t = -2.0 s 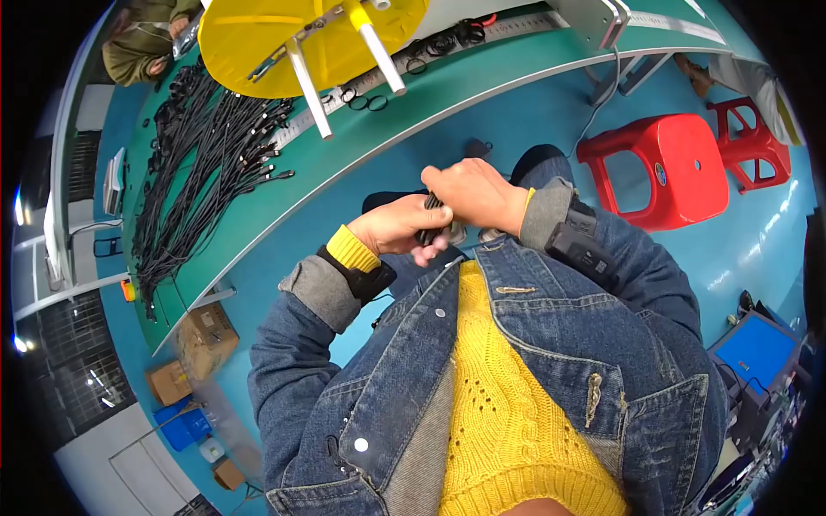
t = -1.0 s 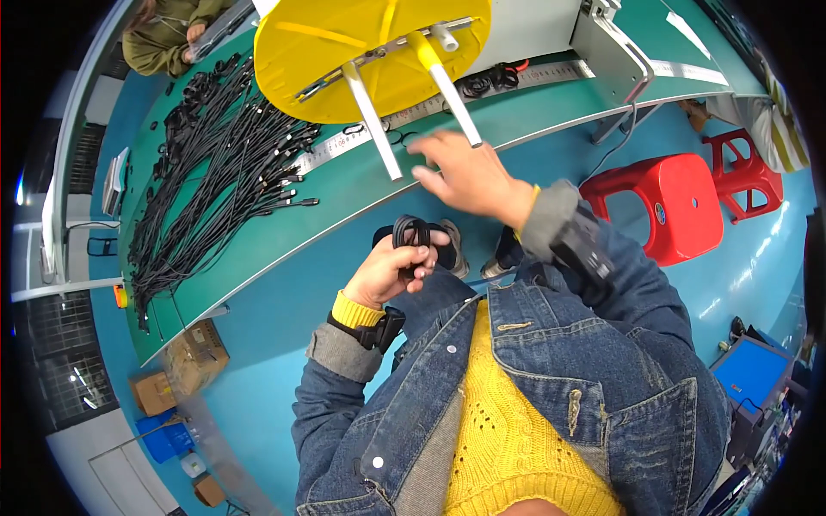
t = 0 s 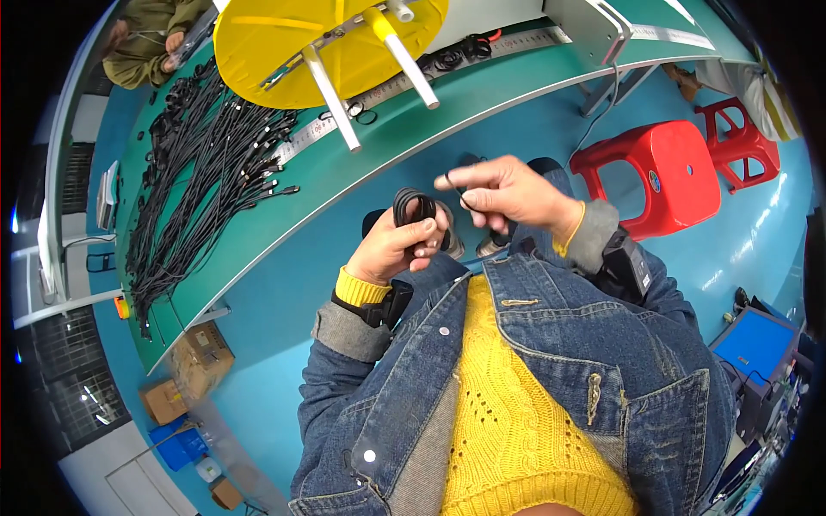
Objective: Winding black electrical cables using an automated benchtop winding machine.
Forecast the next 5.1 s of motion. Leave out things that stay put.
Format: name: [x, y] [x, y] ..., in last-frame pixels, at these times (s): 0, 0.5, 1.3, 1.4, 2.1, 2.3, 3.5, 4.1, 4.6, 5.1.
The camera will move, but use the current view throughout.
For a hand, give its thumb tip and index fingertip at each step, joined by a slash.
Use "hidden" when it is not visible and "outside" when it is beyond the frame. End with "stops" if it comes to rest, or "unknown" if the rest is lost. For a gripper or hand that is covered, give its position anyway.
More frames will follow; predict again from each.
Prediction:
black cable: [413, 217] [409, 210] [437, 221] [440, 224] [441, 254] [217, 152] hidden hidden hidden hidden
black cable: hidden hidden hidden hidden hidden hidden [205, 223] [239, 313] [333, 96] [328, 52]
small black band: [456, 188] [409, 210] [437, 224] [440, 227] hidden hidden hidden hidden hidden hidden
left hand: [435, 220]/[438, 223] [419, 225]/[437, 205] [449, 228]/[461, 225] [457, 237]/[462, 236] [453, 253]/[442, 252] [248, 158]/[262, 158] [217, 175]/[217, 170] [337, 302]/[337, 291] [346, 100]/[337, 92] [318, 62]/[316, 60]
right hand: [464, 203]/[454, 201] [452, 204]/[446, 199] [433, 209]/[444, 203] [435, 218]/[448, 206] [432, 232]/[448, 234] [434, 219]/[448, 233] [456, 219]/[459, 210] [390, 228]/[344, 229] [470, 80]/[465, 55] [411, 40]/[420, 33]

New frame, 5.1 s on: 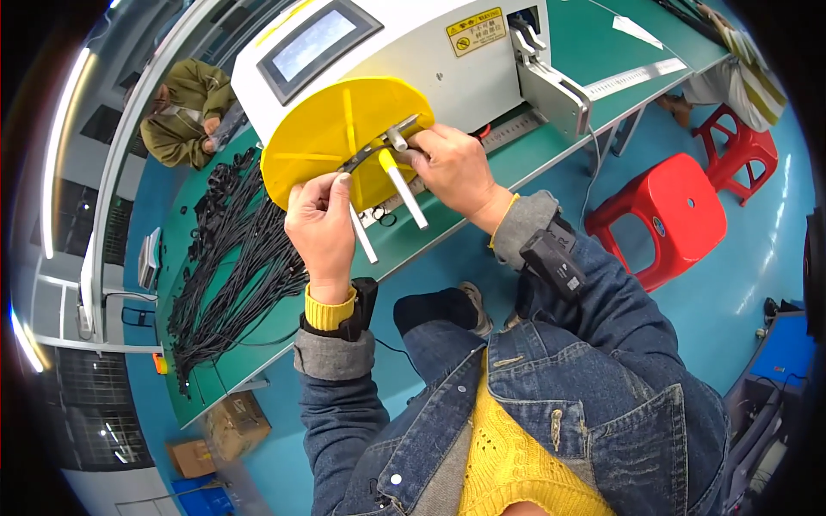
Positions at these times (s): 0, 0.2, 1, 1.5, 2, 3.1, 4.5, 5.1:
black cable: [348, 170] [343, 169] [358, 180] [373, 188] [385, 192] [430, 245] [444, 321] [439, 314]
left hand: [342, 180]/[340, 178] [331, 191]/[333, 188] [335, 222]/[328, 206] [355, 232]/[339, 210] [373, 211]/[340, 179] [435, 264]/[414, 259] [458, 320]/[465, 326] [458, 326]/[458, 329]
right hand: [411, 154]/[417, 146] [458, 173]/[464, 169] [509, 225]/[514, 224] [478, 219]/[483, 218] [413, 203]/[412, 163] [428, 245]/[437, 219] [455, 302]/[452, 300] [446, 314]/[440, 301]

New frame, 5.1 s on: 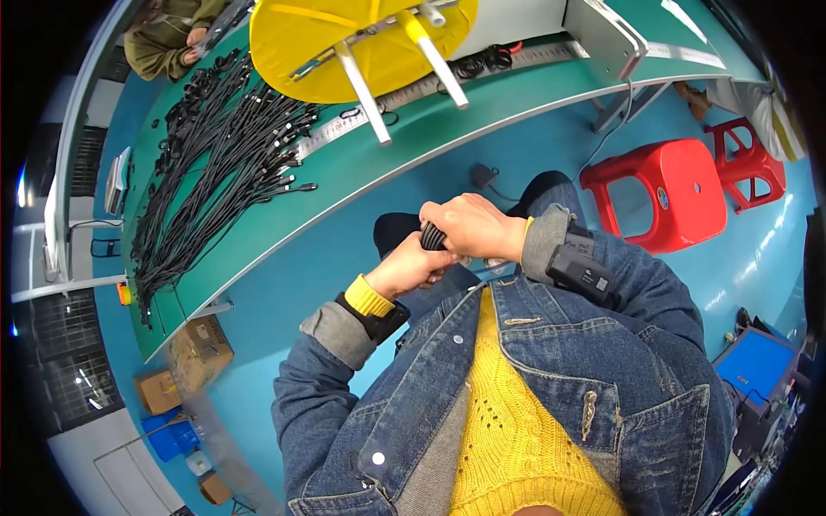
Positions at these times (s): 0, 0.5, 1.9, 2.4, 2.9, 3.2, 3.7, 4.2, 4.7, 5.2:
black cable: [434, 237] [368, 207] [412, 216] [433, 234] [272, 162] hidden hidden hidden hidden hidden
black cable: hidden hidden hidden hidden hidden hidden [233, 222] [189, 242] [255, 302] [377, 64]
small black band: [388, 117] [389, 140] [414, 212] hidden hidden hidden hidden hidden hidden hidden
left hand: [455, 255]/[453, 258] [396, 197]/[401, 199] [395, 207]/[441, 201] [462, 232]/[452, 227] [301, 175]/[308, 178] [255, 201]/[247, 198] [255, 209]/[252, 208] [200, 222]/[196, 211] [407, 262]/[416, 239] [347, 91]/[343, 80]
right hand: [442, 239]/[436, 223] [397, 144]/[398, 136] [461, 161]/[455, 172] [415, 231]/[440, 219] [436, 224]/[458, 245] [452, 236]/[464, 243] [459, 243]/[467, 246] [459, 212]/[455, 204] [459, 210]/[416, 199] [477, 66]/[464, 38]

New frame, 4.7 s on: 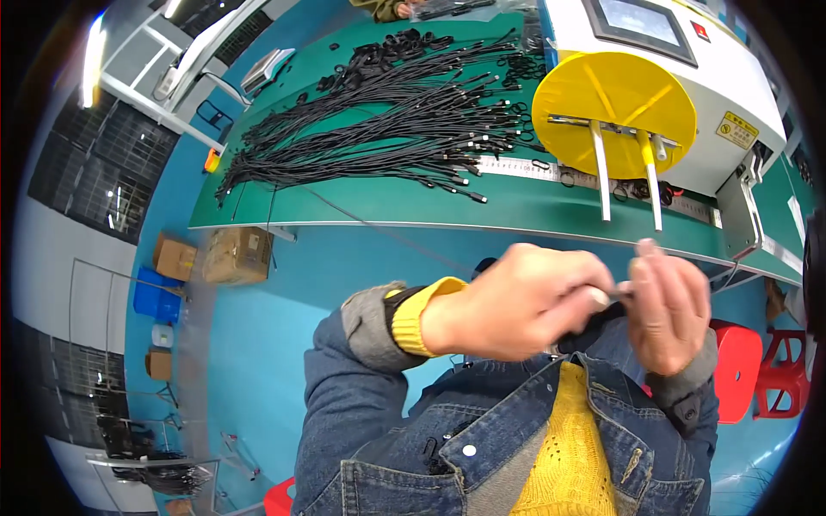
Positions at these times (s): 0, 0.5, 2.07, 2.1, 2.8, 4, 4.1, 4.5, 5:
black cable: [439, 258] [619, 158] [613, 165] [614, 171] [628, 177] [602, 298] [577, 300] [564, 316] [561, 319]
left hand: [593, 307]/[608, 296] [591, 161]/[593, 151] [574, 178]/[580, 159] [572, 181]/[579, 161] [617, 184]/[609, 128] [608, 310]/[601, 280] [610, 300]/[603, 282] [587, 325]/[574, 332] [585, 325]/[570, 336]
right hand: [625, 293]/[623, 271] [668, 203]/[674, 180] [634, 276]/[636, 282] [634, 275]/[635, 283] [625, 208]/[652, 178] [595, 287]/[614, 274] [586, 290]/[603, 280] [577, 307]/[588, 299] [571, 315]/[578, 305]

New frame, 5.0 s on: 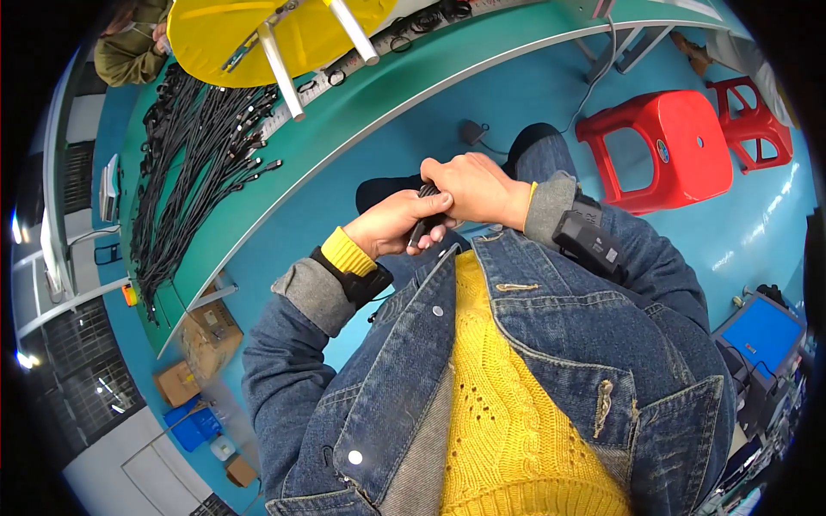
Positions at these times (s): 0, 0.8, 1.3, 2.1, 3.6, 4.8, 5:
black cable: [427, 213] [414, 194] [320, 174] [402, 181] [423, 145] [431, 148] [431, 152]
small black band: [336, 77] [336, 77] [343, 114] [409, 155] [418, 144] hidden hidden
left hand: [450, 204]/[450, 222] [438, 214]/[439, 217] [341, 164]/[347, 158] [423, 193]/[426, 189] [406, 155]/[404, 144] [418, 172]/[403, 141] [417, 179]/[405, 148]
right hand: [440, 198]/[442, 184] [425, 190]/[415, 180] [344, 115]/[349, 108] [425, 160]/[410, 150] [426, 144]/[444, 135] [437, 142]/[447, 132] [434, 146]/[441, 139]

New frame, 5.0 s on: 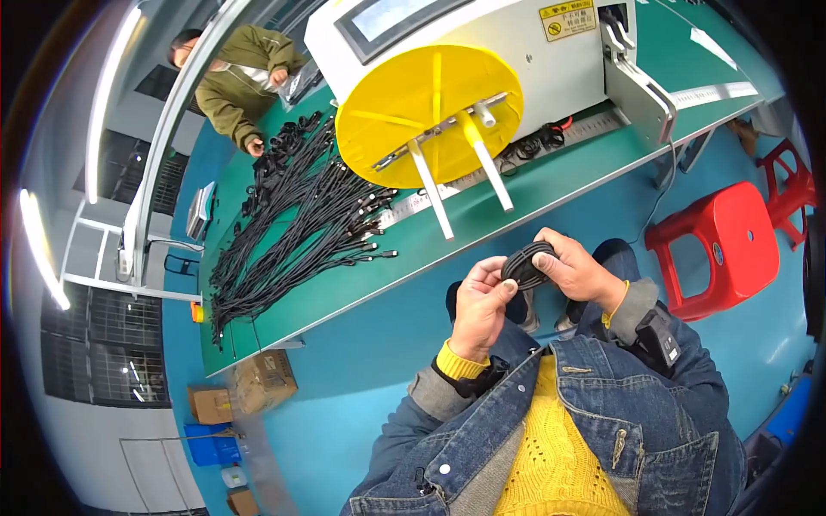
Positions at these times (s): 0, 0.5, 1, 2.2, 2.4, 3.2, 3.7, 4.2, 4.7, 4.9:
black cable: [527, 264] [517, 268] [517, 290] [492, 295] [503, 291] hidden hidden hidden hidden hidden
black cable: hidden hidden hidden hidden hidden [318, 258] [299, 274] [437, 279] [472, 173] [451, 146]
left hand: [513, 285]/[505, 258] [515, 285]/[509, 254] [537, 308]/[531, 297] [504, 292]/[515, 304] [537, 316]/[533, 308] [339, 241]/[334, 235] [316, 251]/[314, 246] [424, 288]/[426, 280] [459, 198]/[463, 193] [425, 164]/[425, 158]
right hand: [531, 261]/[536, 254] [518, 272]/[527, 256] [512, 305]/[520, 280] [473, 276]/[500, 273] [492, 290]/[511, 285] [520, 291]/[531, 290] [533, 287]/[536, 280] [528, 265]/[516, 241] [541, 167]/[533, 146] [505, 157]/[505, 140]

